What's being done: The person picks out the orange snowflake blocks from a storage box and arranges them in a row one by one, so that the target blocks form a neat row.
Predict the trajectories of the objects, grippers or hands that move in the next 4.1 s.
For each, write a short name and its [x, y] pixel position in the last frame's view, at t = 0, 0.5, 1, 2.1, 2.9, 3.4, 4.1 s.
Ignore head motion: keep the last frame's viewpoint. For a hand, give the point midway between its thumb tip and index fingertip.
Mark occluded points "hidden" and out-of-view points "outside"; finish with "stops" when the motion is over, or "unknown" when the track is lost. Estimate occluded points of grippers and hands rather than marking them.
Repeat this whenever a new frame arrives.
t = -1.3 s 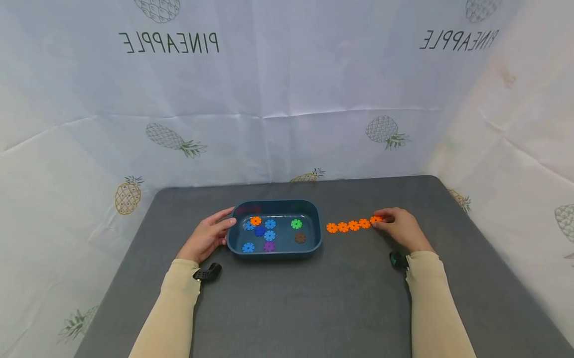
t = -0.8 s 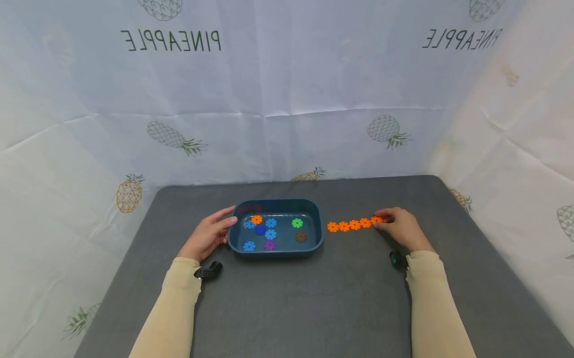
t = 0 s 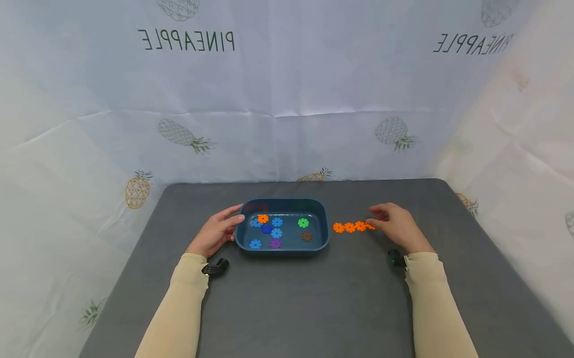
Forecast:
orange snowflake block: [263, 219] [263, 219] [263, 219] [261, 221] [272, 211] [302, 206] [367, 213]
right hand: [370, 218] [303, 206] [257, 219] [253, 227] [266, 216] [300, 208] [368, 215]

